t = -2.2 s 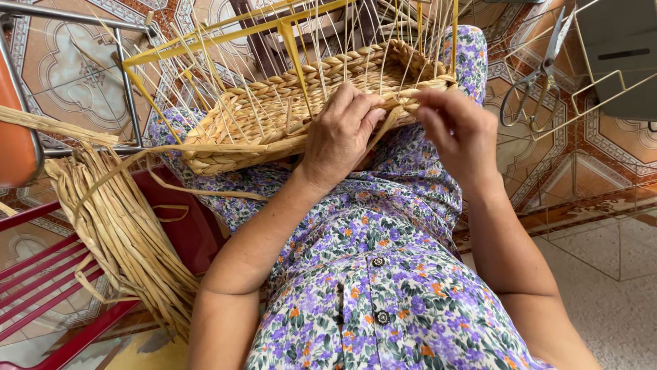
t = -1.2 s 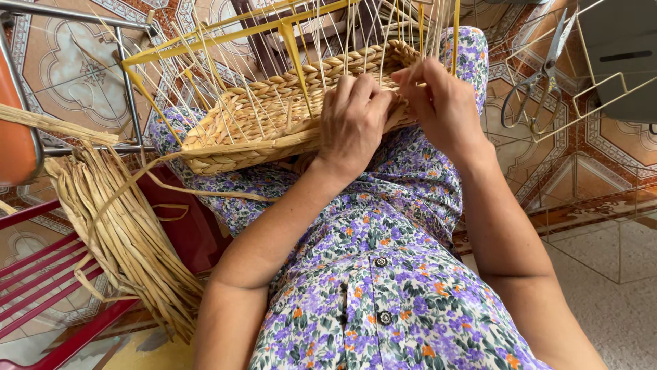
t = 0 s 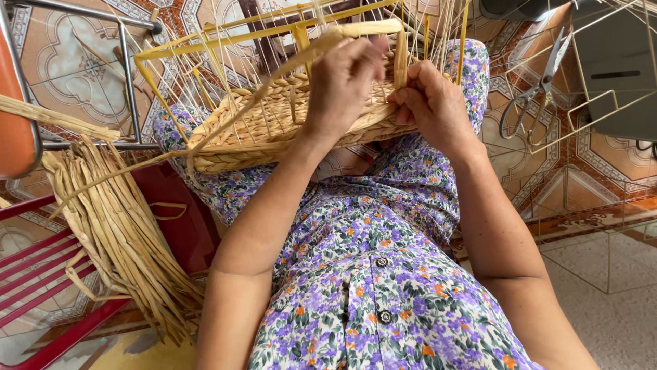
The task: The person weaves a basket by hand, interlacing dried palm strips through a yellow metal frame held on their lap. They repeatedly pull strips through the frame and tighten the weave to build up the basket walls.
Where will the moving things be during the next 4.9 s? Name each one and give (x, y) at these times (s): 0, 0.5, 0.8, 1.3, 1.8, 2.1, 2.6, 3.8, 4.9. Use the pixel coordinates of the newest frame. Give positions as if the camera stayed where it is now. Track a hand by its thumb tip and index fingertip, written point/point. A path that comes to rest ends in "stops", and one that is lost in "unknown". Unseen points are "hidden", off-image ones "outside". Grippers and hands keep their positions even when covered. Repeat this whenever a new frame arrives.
woven basket on yellow metal frame: (303, 111) (325, 102) (322, 102) (333, 104) (311, 107) (324, 105) stops
left hand: (382, 48)/(385, 57) (340, 123)/(325, 109) (372, 152)/(374, 97) (360, 105)/(335, 78) (382, 56)/(376, 73) (325, 92)/(334, 42) (335, 128)/(309, 118) (320, 60)/(351, 76) (323, 125)/(330, 110)
right hand: (399, 90)/(401, 88) (393, 97)/(391, 93) (393, 84)/(399, 79) (374, 98)/(375, 91) (388, 88)/(388, 86) (377, 90)/(380, 93) (378, 86)/(385, 85) (368, 93)/(367, 92) (363, 97)/(361, 87)

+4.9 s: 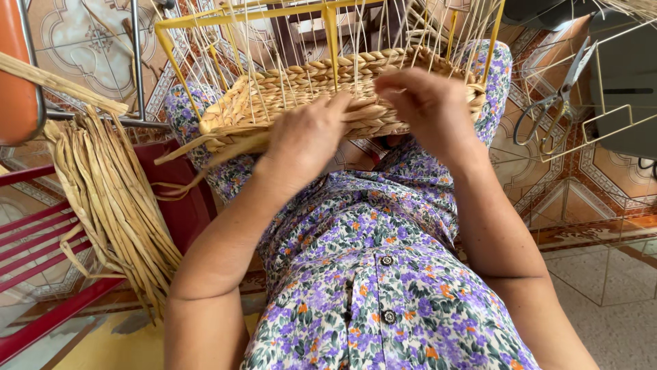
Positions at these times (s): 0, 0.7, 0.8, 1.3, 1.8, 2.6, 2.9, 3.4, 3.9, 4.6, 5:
woven basket on yellow metal frame: (341, 95) (342, 98) (342, 98) (342, 95) (344, 94) (343, 92) (345, 94) (344, 94) (340, 92) (349, 90) (352, 86)
left hand: (337, 118)/(346, 103) (366, 57)/(365, 78) (337, 58)/(364, 72) (304, 132)/(290, 118) (359, 151)/(333, 113) (358, 118)/(348, 100) (330, 78)/(324, 47) (319, 118)/(321, 114) (285, 125)/(295, 115) (197, 129)/(192, 123) (186, 141)/(208, 126)
right hand: (382, 92)/(381, 82) (378, 91)/(377, 85) (373, 93)/(369, 85) (361, 91)/(367, 87) (388, 65)/(386, 64) (359, 84)/(368, 75) (353, 82)/(357, 75) (351, 95)/(347, 86) (518, 71)/(525, 54) (500, 48)/(491, 33) (507, 39)/(500, 23)

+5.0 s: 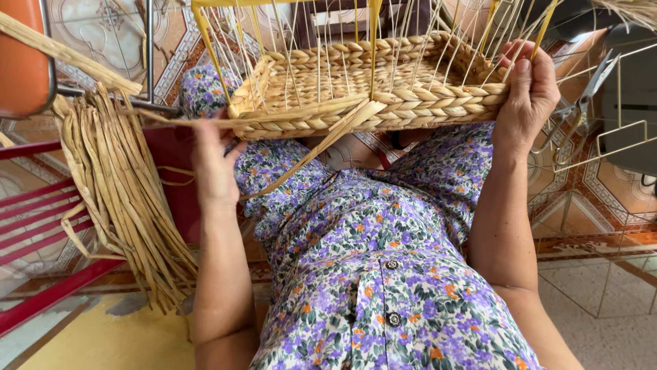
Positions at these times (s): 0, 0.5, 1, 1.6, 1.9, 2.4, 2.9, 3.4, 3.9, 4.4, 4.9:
left hand: (200, 127)/(221, 113) (234, 145)/(221, 130) (348, 105)/(347, 91) (354, 90)/(358, 89) (366, 136)/(370, 125) (333, 127)/(327, 107) (305, 130)/(299, 117) (338, 71)/(342, 64) (310, 120)/(297, 98) (314, 132)/(326, 108) (339, 118)/(325, 115)
right hand: (529, 49)/(523, 32) (545, 65)/(545, 51) (368, 113)/(362, 89) (372, 94)/(375, 83) (367, 92)/(361, 88) (355, 97)/(358, 94) (345, 121)/(338, 98) (355, 97)/(354, 90) (343, 105)/(339, 99) (353, 89)/(357, 89) (336, 100)/(339, 91)

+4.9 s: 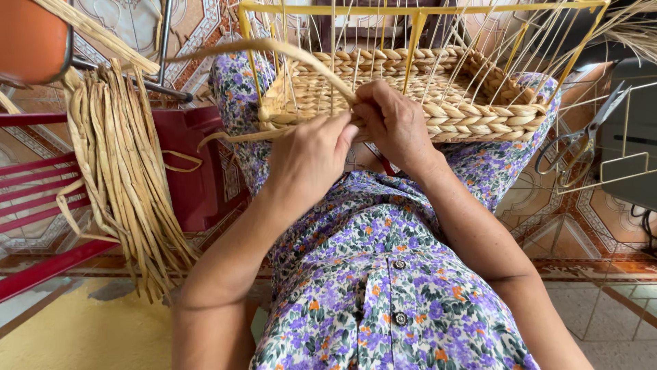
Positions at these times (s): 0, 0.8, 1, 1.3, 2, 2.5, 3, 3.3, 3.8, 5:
woven basket on yellow metal frame: (402, 92) (404, 93) (405, 92) (401, 89) (403, 91) (405, 92) (402, 93) (395, 90) (372, 89) (369, 94)
dried palm strip: hidden hidden hidden hidden hidden hidden hidden hidden (96, 156) (196, 173)
left hand: (363, 123)/(348, 118) (309, 126)/(301, 118) (330, 146)/(325, 123) (305, 128)/(306, 113) (339, 54)/(337, 51) (348, 87)/(339, 83) (316, 114)/(308, 95) (292, 129)/(275, 128) (104, 115)/(98, 112) (260, 179)/(257, 156)
right hand: (359, 104)/(363, 96) (353, 112)/(356, 105) (359, 96)/(365, 90) (340, 120)/(336, 102) (350, 97)/(353, 93) (355, 95)/(355, 93) (341, 106)/(343, 107) (333, 95)/(345, 89) (411, 105)/(405, 106) (383, 174)/(394, 133)

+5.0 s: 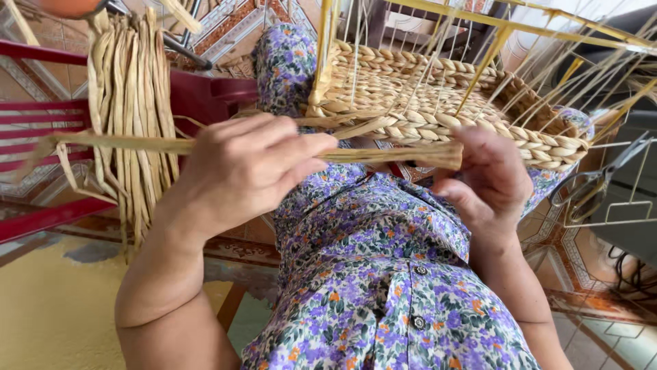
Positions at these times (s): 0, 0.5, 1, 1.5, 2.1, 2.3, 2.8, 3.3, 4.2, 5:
woven basket on yellow metal frame: (443, 105) (458, 107) stops
dried palm strip: (257, 150) (260, 145) (253, 147) (255, 132) (255, 129) (256, 129) (228, 130) (244, 134) (238, 136) (327, 36)
left hand: (318, 167)/(322, 145) (364, 138)/(366, 123) (374, 124)/(375, 113) (384, 129)/(386, 110) (376, 143)/(371, 118) (361, 127)/(369, 113) (381, 128)/(361, 110) (373, 89)/(375, 95) (344, 118)/(345, 107) (347, 70)/(363, 79)
right hand: (442, 184)/(458, 146) (419, 126)/(415, 104) (405, 130)/(413, 127) (400, 142)/(408, 136) (398, 91)/(403, 93) (401, 94)/(408, 93) (378, 111)/(385, 102) (394, 100)/(393, 98) (373, 117)/(372, 104) (376, 97)/(375, 97)

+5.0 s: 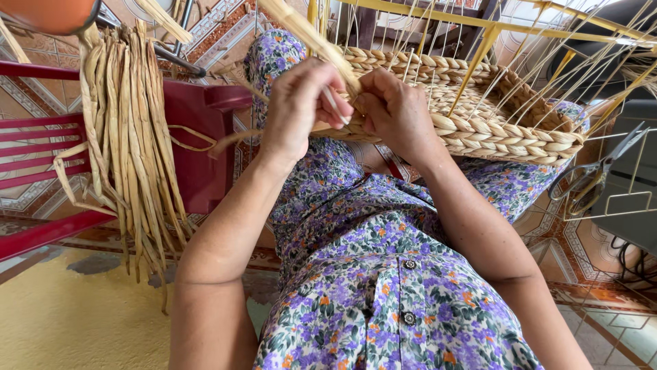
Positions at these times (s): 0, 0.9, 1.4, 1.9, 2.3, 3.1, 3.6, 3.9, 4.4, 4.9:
dried palm strip: (308, 36) (225, 123) (292, 68) (337, 39) (211, 163) (162, 71) (312, 30) (310, 24) (305, 39) (236, 27)
left hand: (329, 69)/(346, 78) (317, 126)/(317, 104) (330, 141)/(302, 122) (331, 85)/(337, 96) (314, 104)/(301, 89) (314, 97)/(289, 87) (306, 94)/(303, 92) (310, 68)/(320, 59) (273, 73)/(283, 66) (227, 51)/(244, 51)
right hand: (362, 96)/(362, 96) (363, 90)/(368, 87) (339, 102)/(345, 96) (349, 91)/(348, 89) (337, 99)/(341, 92) (317, 108)/(322, 100) (339, 84)/(344, 67) (329, 79)/(336, 76) (349, 88)/(334, 75) (401, 71)/(387, 69)

